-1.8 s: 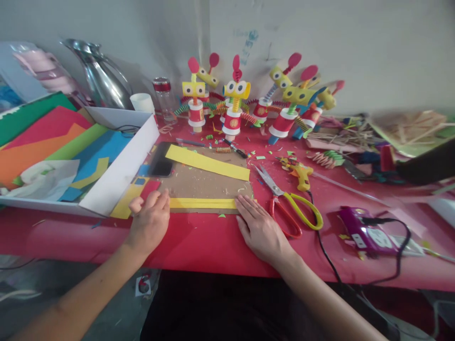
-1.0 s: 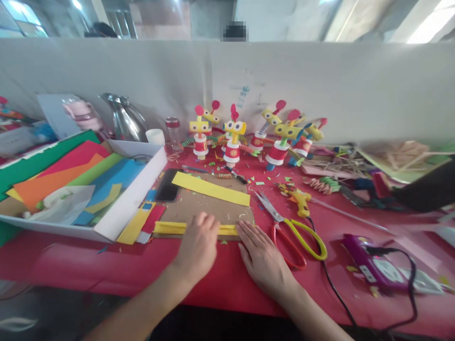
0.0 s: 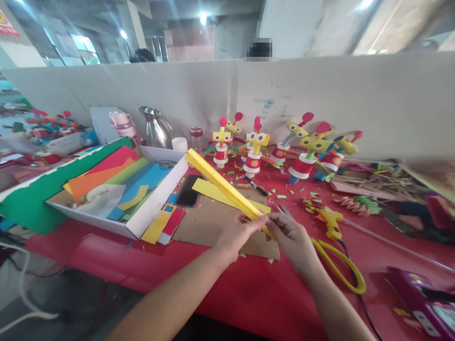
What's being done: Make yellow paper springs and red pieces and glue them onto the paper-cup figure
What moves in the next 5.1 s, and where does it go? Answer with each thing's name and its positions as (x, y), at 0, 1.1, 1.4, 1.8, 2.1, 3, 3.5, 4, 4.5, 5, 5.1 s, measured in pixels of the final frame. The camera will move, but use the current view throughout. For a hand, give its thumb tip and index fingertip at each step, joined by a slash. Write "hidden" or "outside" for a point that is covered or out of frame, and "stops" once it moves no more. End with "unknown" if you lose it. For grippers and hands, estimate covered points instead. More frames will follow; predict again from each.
narrow folded yellow paper strip: (229, 191) (229, 203) (234, 207) (230, 199) (226, 201) (236, 201) (220, 198) (210, 199) (212, 191) (209, 188) (213, 191)
left hand: (269, 219)/(264, 220) (223, 189)/(220, 189) (203, 180)/(203, 181) (253, 206)/(248, 199) (247, 204)/(238, 201) (199, 175)/(199, 177) (251, 206)/(249, 204) (245, 206)/(244, 202) (245, 201)/(242, 202) (251, 206)/(246, 207) (254, 208)/(249, 210)
right hand: (266, 217)/(262, 222) (262, 224)/(264, 226) (269, 225)/(270, 227) (266, 219)/(266, 221) (260, 222)/(262, 225) (274, 221)/(275, 223) (263, 217)/(261, 214) (266, 218)/(259, 212) (264, 218)/(258, 220) (259, 222)/(254, 221) (258, 222)/(253, 224)

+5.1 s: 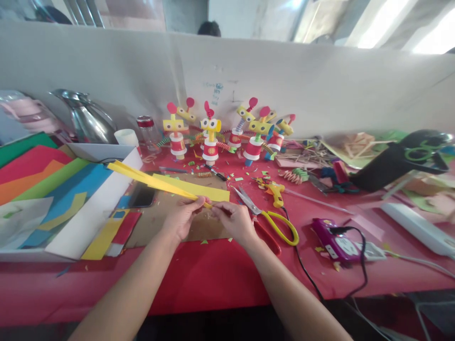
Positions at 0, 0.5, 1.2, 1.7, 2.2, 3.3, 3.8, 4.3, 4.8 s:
narrow folded yellow paper strip: (164, 186) (176, 188) (183, 190) (177, 189) (172, 191) (172, 191) (202, 197) (207, 199) (204, 197)
left hand: (207, 196)/(204, 198) (206, 196)/(203, 197) (172, 180)/(174, 180) (187, 187)/(185, 186) (197, 192)/(194, 191) (198, 194)/(195, 192) (195, 191)/(191, 188) (186, 195)/(184, 189) (154, 189)/(149, 187)
right hand: (214, 208)/(210, 211) (212, 210)/(209, 219) (215, 210)/(213, 219) (220, 203)/(216, 203) (221, 203)/(216, 201) (204, 198)/(196, 194) (211, 198)/(207, 200) (217, 197)/(206, 193) (215, 199)/(204, 196)

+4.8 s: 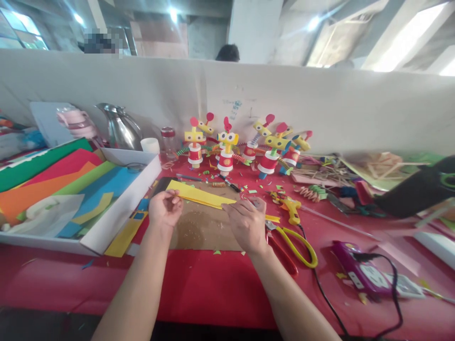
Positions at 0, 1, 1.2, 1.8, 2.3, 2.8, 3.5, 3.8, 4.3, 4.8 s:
left hand: (174, 194)/(170, 192) (187, 187)/(183, 189) (184, 185)/(183, 186) (205, 201)/(206, 206) (183, 188)/(183, 191) (209, 199)/(206, 199) (185, 187)/(180, 190) (183, 185)/(178, 189) (183, 184)/(180, 186) (204, 195)/(201, 193)
right hand: (231, 208)/(221, 205) (226, 212)/(220, 215) (228, 210)/(222, 213) (232, 209)/(226, 211) (240, 204)/(235, 205) (225, 211)/(220, 213) (228, 210)/(223, 212) (226, 211)/(223, 214) (227, 211)/(223, 213) (226, 212)/(222, 216)

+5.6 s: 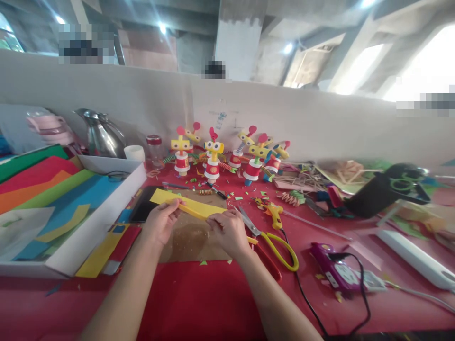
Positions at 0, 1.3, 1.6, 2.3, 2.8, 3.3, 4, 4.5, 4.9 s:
narrow folded yellow paper strip: (204, 219) (192, 236) (187, 242) (169, 254) (163, 256) (172, 253) (170, 254) stops
yellow hot glue gun: (274, 213) (274, 213) (274, 213) (274, 213) (274, 213) (274, 213) (278, 213) (291, 221) (308, 232)
left hand: (182, 201)/(179, 201) (167, 242)/(176, 237) (160, 251)/(172, 243) (203, 243)/(209, 243) (202, 242)/(205, 244) (200, 238)/(203, 238) (199, 237)/(201, 235) stops
right hand: (209, 220)/(206, 224) (222, 240)/(216, 236) (223, 241)/(217, 238) (222, 242)/(219, 241) (209, 234)/(208, 234) (259, 221)/(252, 218) (274, 219)/(279, 217) unknown

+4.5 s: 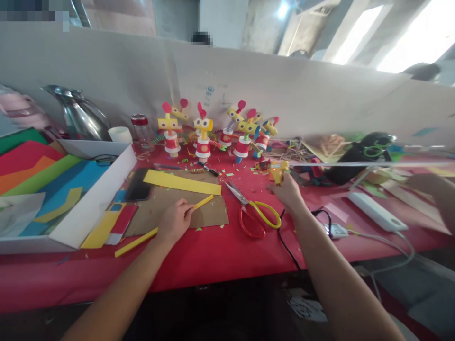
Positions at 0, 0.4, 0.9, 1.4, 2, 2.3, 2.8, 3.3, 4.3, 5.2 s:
narrow folded yellow paper strip: (166, 225) (166, 225) (165, 227) (164, 227) (164, 228) (164, 227) (165, 227) (165, 228) (175, 195) (184, 156)
yellow hot glue gun: (274, 187) (287, 192) (228, 202) (226, 200) (222, 201) (213, 207) (227, 198) (268, 176) (265, 186) (265, 186)
left hand: (193, 208)/(196, 207) (191, 208)/(195, 208) (192, 208)/(196, 208) (192, 208)/(196, 209) (186, 209)/(194, 206) (183, 204)/(189, 200) (189, 206)/(191, 207) (192, 212)/(191, 218) (188, 183)/(190, 188) (191, 181)/(192, 180)

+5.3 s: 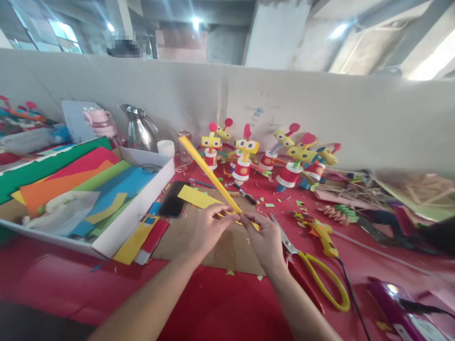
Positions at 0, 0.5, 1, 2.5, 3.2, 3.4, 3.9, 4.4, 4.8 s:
narrow folded yellow paper strip: (218, 184) (195, 192) (230, 236) (220, 206) (216, 217) (202, 236) (194, 255) stops
yellow hot glue gun: (323, 234) (323, 234) (323, 234) (323, 234) (323, 234) (323, 234) (323, 234) (321, 228) (283, 226)
left hand: (236, 213)/(235, 213) (213, 196)/(211, 198) (214, 207)/(230, 194) (205, 191)/(207, 183) (197, 215)/(204, 217) (189, 238)/(197, 233) (213, 250)/(219, 241) stops
right hand: (243, 214)/(237, 216) (241, 215)/(238, 219) (236, 217)/(227, 221) (245, 228)/(240, 226) (253, 220)/(248, 222) (247, 225)/(242, 228) (285, 228)/(276, 219) (320, 237)/(320, 236) (279, 230)/(276, 226)

